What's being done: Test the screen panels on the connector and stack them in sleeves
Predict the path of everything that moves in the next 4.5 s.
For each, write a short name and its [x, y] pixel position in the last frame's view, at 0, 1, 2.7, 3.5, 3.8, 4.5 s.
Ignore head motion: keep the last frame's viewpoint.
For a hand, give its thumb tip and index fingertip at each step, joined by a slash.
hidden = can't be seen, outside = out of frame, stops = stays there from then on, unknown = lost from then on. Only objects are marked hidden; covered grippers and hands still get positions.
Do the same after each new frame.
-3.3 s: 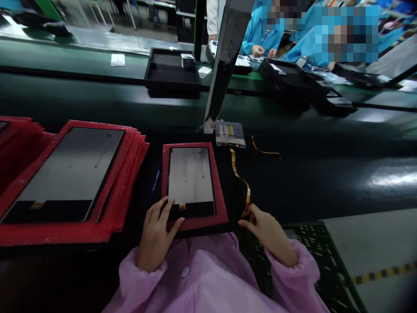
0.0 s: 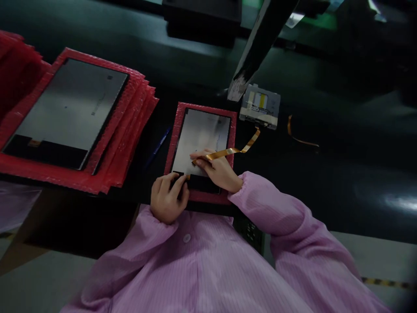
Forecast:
long orange ribbon test cable: [231, 151] [226, 155] [252, 177] stops
blue pen: [158, 147] [158, 147] hidden [248, 206] [245, 202] [247, 201]
left hand: [184, 184]/[186, 176] [202, 202]/[197, 179] [207, 240]/[216, 233] [171, 197]/[178, 208] [180, 191]/[189, 189] [183, 202]/[192, 199]
right hand: [198, 159]/[189, 158] [203, 182]/[203, 180] unknown

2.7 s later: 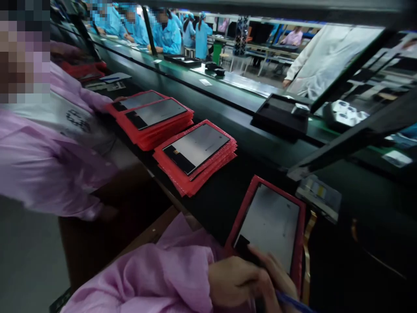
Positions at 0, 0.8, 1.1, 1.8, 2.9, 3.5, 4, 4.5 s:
long orange ribbon test cable: [307, 252] [307, 252] [307, 252] [307, 252] [307, 252] [307, 252] [322, 261] [317, 258]
blue pen: hidden [307, 277] [297, 279] [301, 276] [289, 290] [215, 182] stops
left hand: [266, 280]/[261, 291] [233, 226]/[229, 241] [233, 228]/[237, 231] [236, 237]/[242, 240] [244, 266]/[258, 235] [217, 190]/[213, 177] [218, 195]/[216, 180] [219, 194]/[215, 182]

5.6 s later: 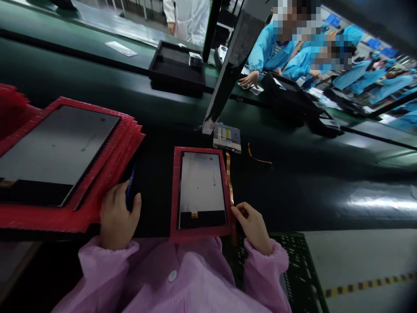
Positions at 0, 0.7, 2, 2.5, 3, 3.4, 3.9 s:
right hand: [233, 206]/[234, 214] [233, 204]/[232, 211] [236, 198]/[238, 205] stops

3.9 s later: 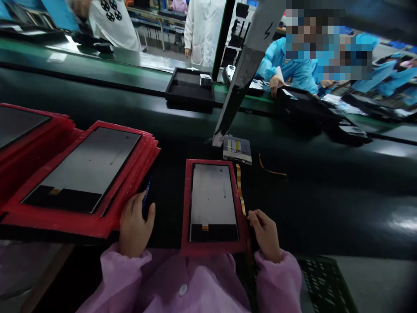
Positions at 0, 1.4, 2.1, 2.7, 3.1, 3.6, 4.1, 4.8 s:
long orange ribbon test cable: [242, 204] [242, 205] [245, 209] [232, 190] [216, 189] [219, 194] [220, 193] [232, 190]
left hand: [153, 202]/[146, 191] [201, 238]/[198, 214] [196, 237]/[194, 210] [196, 237]/[194, 213] [195, 237]/[194, 213] [195, 243]/[197, 217] [202, 239]/[202, 214] [215, 223]/[213, 216]
right hand: [249, 211]/[249, 222] [244, 227]/[244, 221] [248, 210]/[249, 213] [222, 187]/[231, 175] [204, 191]/[210, 172] [215, 189]/[210, 191] [220, 181]/[216, 184] [219, 205]/[216, 207]

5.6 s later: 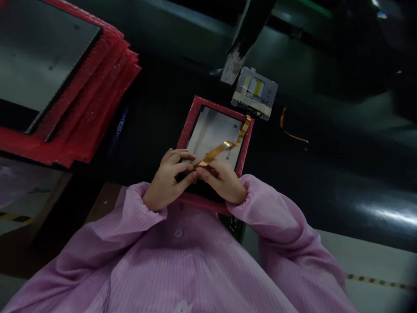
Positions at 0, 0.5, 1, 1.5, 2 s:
long orange ribbon test cable: [227, 145] [236, 150] [231, 152] [223, 150] [220, 149]
left hand: [197, 172]/[197, 173] [185, 187]/[193, 183] [184, 192]/[188, 191] [186, 193]/[187, 189] [186, 194]/[187, 187]
right hand: [196, 170]/[193, 170] [201, 164]/[202, 165] [195, 171]/[192, 172] [195, 177]/[189, 178] [194, 176]/[188, 177]

